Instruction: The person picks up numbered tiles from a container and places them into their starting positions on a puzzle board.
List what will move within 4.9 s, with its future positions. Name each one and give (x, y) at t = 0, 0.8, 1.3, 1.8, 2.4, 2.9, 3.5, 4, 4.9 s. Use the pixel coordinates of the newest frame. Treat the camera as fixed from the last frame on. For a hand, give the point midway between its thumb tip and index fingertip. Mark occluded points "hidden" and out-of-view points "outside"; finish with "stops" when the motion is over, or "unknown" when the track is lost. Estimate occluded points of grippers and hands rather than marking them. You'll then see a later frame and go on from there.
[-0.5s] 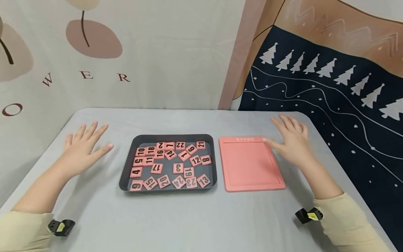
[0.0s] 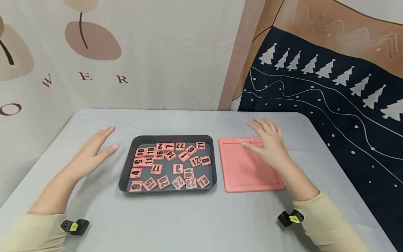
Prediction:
pink number 1 tile: (183, 156) (183, 156) (183, 156) (183, 156) (183, 156) (183, 156) (183, 153) (195, 149) (230, 143)
left hand: (108, 136) (119, 145) (122, 151) (123, 153) unknown
right hand: (239, 133) (196, 144) (183, 149) (180, 154) (178, 155) (179, 156) (180, 155) (192, 153) (226, 147)

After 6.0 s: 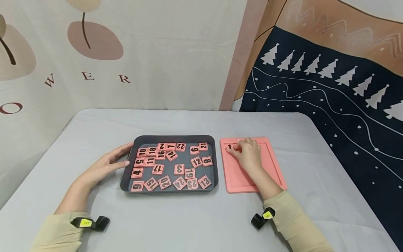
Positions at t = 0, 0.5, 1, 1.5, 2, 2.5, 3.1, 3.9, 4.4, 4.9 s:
pink number 2 tile: (162, 146) (162, 146) (162, 146) (162, 146) (162, 146) (161, 146) (162, 146) (165, 146) (175, 141) (195, 140)
right hand: (226, 151) (222, 145) (194, 143) (167, 147) (159, 146) (155, 147) (154, 148) (158, 147) (168, 143) (188, 142)

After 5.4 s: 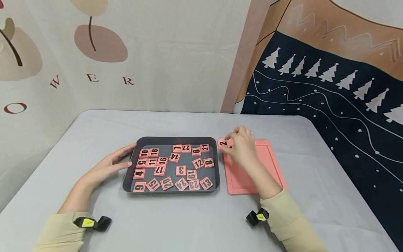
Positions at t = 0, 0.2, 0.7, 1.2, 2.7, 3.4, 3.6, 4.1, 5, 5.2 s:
pink number 2 tile: (223, 143) (232, 143) (242, 146) (242, 149) (238, 148) stops
right hand: (216, 144) (225, 145) (237, 147) (238, 153) (237, 153) (204, 150) (191, 155) (176, 165) stops

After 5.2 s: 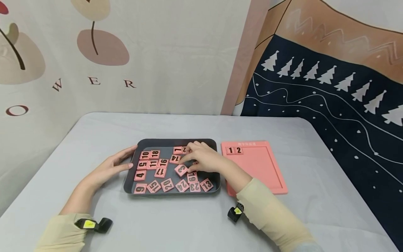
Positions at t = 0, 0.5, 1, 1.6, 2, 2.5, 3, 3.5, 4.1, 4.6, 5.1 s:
pink number 3 tile: (181, 169) (193, 159) (218, 151) (245, 146) (248, 150) stops
right hand: (177, 169) (191, 161) (216, 154) (241, 150) (245, 154) (243, 154) (244, 148) (217, 148) (159, 167) (141, 175) (137, 176)

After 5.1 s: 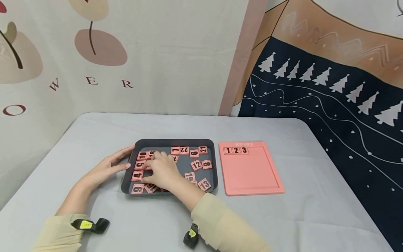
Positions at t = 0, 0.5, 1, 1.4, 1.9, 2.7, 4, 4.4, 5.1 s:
pink number 4 tile: (137, 176) (137, 175) (139, 174) (154, 165) (191, 156) (239, 145) (252, 150) stops
right hand: (135, 176) (134, 177) (136, 176) (152, 168) (188, 160) (236, 149) (249, 154) (250, 153) (206, 150)

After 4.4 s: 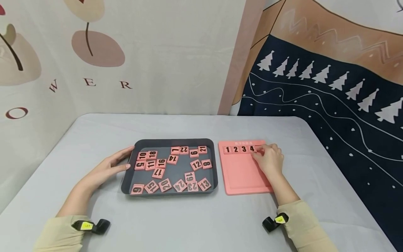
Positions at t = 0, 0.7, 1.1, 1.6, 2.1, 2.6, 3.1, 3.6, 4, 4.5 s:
pink number 5 tile: (140, 165) (140, 165) (140, 165) (140, 165) (140, 165) (139, 165) (141, 165) (159, 161) (180, 160) (209, 159)
right hand: (250, 152) (206, 150) (172, 159) (143, 164) (136, 165) (136, 168) (136, 166) (155, 161) (176, 161) (206, 159)

